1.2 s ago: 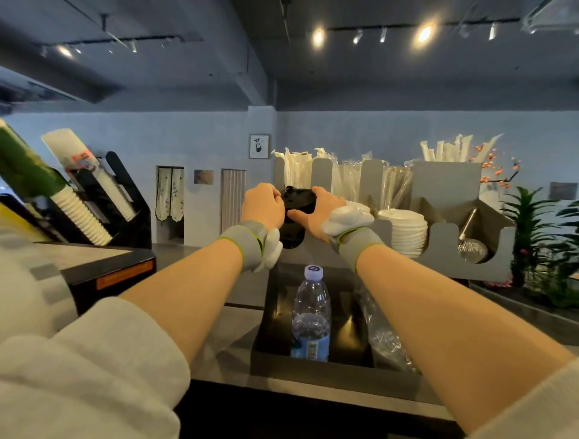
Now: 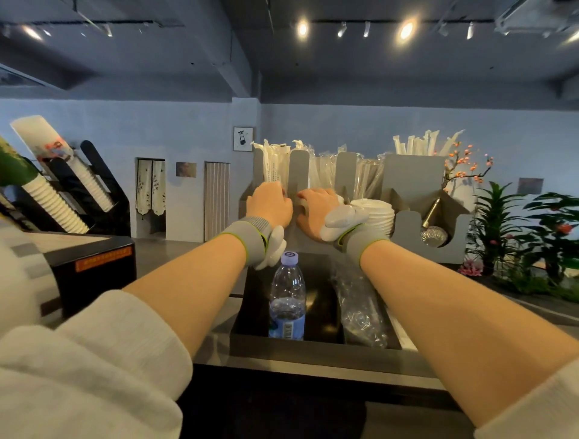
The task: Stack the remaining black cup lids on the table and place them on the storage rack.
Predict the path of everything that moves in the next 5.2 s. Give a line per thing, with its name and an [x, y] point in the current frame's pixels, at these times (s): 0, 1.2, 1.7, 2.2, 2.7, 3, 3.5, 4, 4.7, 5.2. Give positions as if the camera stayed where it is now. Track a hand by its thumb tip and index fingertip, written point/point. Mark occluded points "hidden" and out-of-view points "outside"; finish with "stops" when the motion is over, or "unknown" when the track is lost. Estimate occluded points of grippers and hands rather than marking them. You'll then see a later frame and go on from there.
small stack of white cup lids: hidden [496, 343] [496, 343] [494, 341] [503, 338] [528, 321] [566, 289] [445, 243] [372, 194] [337, 179]
left hand: [285, 195]/[284, 190] [530, 283]/[518, 267] [493, 306]/[485, 298] [483, 321]/[484, 332] [486, 333]/[480, 332] [510, 311]/[500, 315] [548, 261]/[536, 266] [431, 226]/[419, 227] [348, 182]/[344, 176] [311, 164]/[316, 167]
right hand: [296, 210]/[300, 192] [540, 324]/[548, 303] [518, 339]/[527, 325] [503, 343]/[512, 332] [512, 342]/[520, 340] [542, 324]/[540, 316] [572, 298]/[559, 282] [462, 246]/[450, 238] [368, 208]/[377, 194] [331, 185]/[348, 173]

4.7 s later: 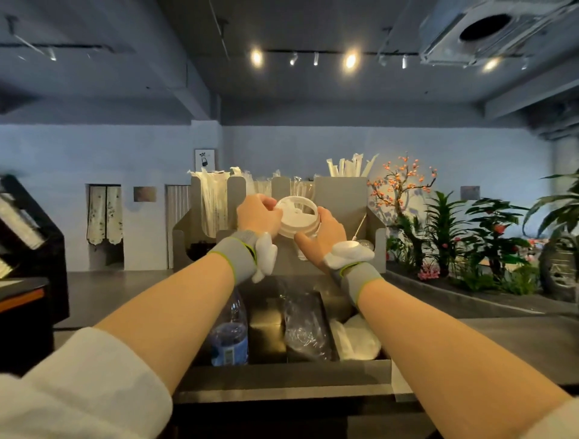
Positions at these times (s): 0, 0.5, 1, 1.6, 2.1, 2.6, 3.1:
small stack of white cup lids: [298, 216] [269, 203] [261, 207] [261, 219] [266, 221] hidden hidden
left hand: [277, 207]/[275, 201] [244, 191]/[251, 193] [244, 201]/[248, 211] [248, 201]/[247, 215] [246, 203]/[243, 209] [279, 224]/[279, 218] [315, 336]/[325, 331]
right hand: [293, 229]/[304, 216] [262, 210]/[280, 197] [269, 203]/[274, 202] [272, 212]/[276, 220] [280, 216]/[283, 217] [301, 249]/[304, 241] [324, 337]/[320, 338]

